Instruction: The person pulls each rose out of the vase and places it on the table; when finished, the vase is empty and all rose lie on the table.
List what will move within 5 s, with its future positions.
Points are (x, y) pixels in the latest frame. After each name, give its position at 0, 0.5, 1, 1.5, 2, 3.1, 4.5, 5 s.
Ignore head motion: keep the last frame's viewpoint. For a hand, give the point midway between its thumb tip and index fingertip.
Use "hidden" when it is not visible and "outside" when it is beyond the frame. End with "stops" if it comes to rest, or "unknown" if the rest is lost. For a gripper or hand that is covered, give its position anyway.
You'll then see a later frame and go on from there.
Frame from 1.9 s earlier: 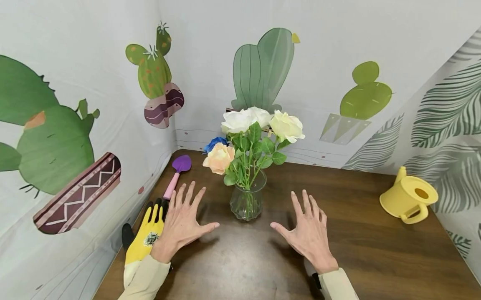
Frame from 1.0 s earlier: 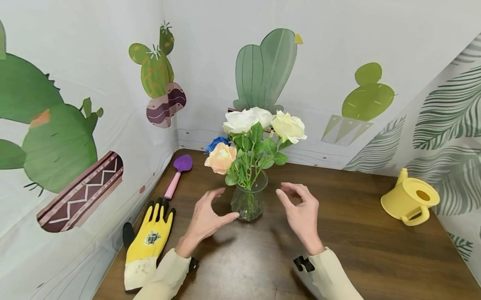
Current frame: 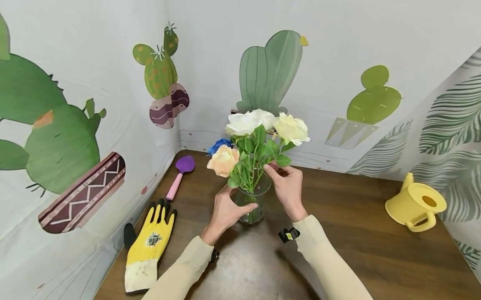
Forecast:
pale yellow rose with broad leaves: (290, 132) (291, 131) (299, 124) (312, 114) (333, 100) (403, 68) (353, 171) (350, 185)
right hand: (266, 165) (266, 164) (272, 156) (280, 149) (294, 138) (351, 123) (356, 202) (357, 214)

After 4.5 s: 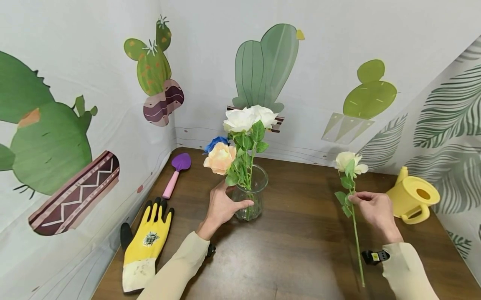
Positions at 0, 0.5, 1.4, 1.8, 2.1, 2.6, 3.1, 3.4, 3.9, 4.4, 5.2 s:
pale yellow rose with broad leaves: (349, 167) (347, 180) stops
right hand: (353, 197) (353, 209) (354, 214) (354, 215) (355, 213) (351, 204) (320, 186) (297, 176) (266, 163) (252, 160) (253, 158)

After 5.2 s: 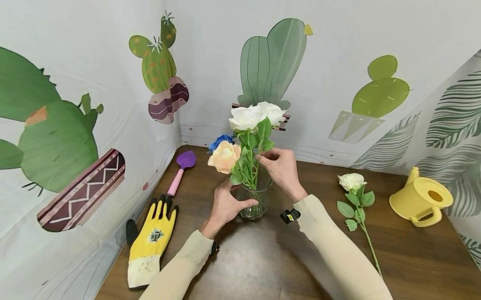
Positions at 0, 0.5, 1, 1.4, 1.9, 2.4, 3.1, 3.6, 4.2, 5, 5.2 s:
white rose: (273, 114) (278, 109) (285, 108) (290, 109) (287, 108) (290, 106) (309, 92) (338, 75) (392, 47) (375, 90) (368, 108)
right hand: (258, 157) (262, 152) (263, 149) (263, 145) (263, 145) (267, 143) (276, 130) (291, 115) (325, 98) (340, 135) (341, 150)

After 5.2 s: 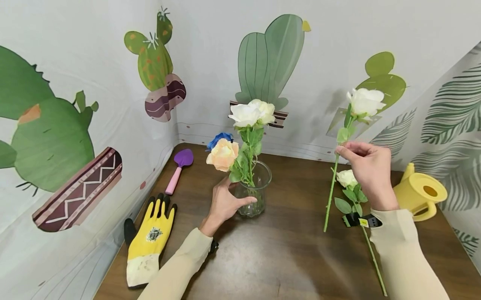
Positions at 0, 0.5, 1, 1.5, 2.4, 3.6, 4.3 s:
white rose: (365, 105) (341, 142) (337, 164) (335, 171) (330, 176) (325, 177) (325, 177)
right hand: (339, 147) (336, 177) (338, 196) (338, 204) (336, 208) (332, 196) (295, 173)

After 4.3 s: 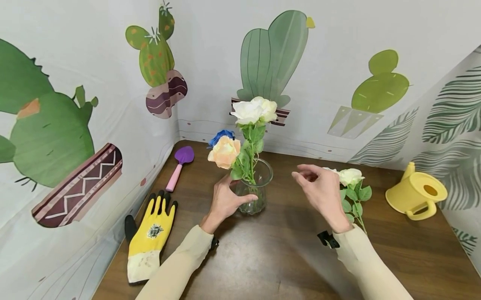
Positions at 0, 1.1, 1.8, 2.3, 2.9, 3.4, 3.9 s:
large white rose: (247, 113) (247, 113) (254, 109) (262, 100) (282, 82) (306, 62) (351, 32)
right hand: (297, 171) (251, 152) (256, 150) (259, 144) (270, 131) (284, 118) (310, 99)

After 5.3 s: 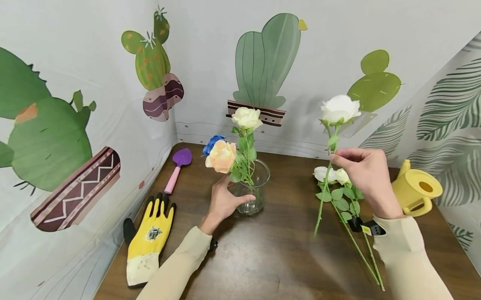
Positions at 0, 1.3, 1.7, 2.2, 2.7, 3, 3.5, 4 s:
large white rose: (339, 112) (308, 172) (308, 175) (306, 175) (298, 175) stops
right hand: (333, 155) (319, 201) (322, 207) (317, 205) (311, 191) (302, 176) (271, 160) (254, 150)

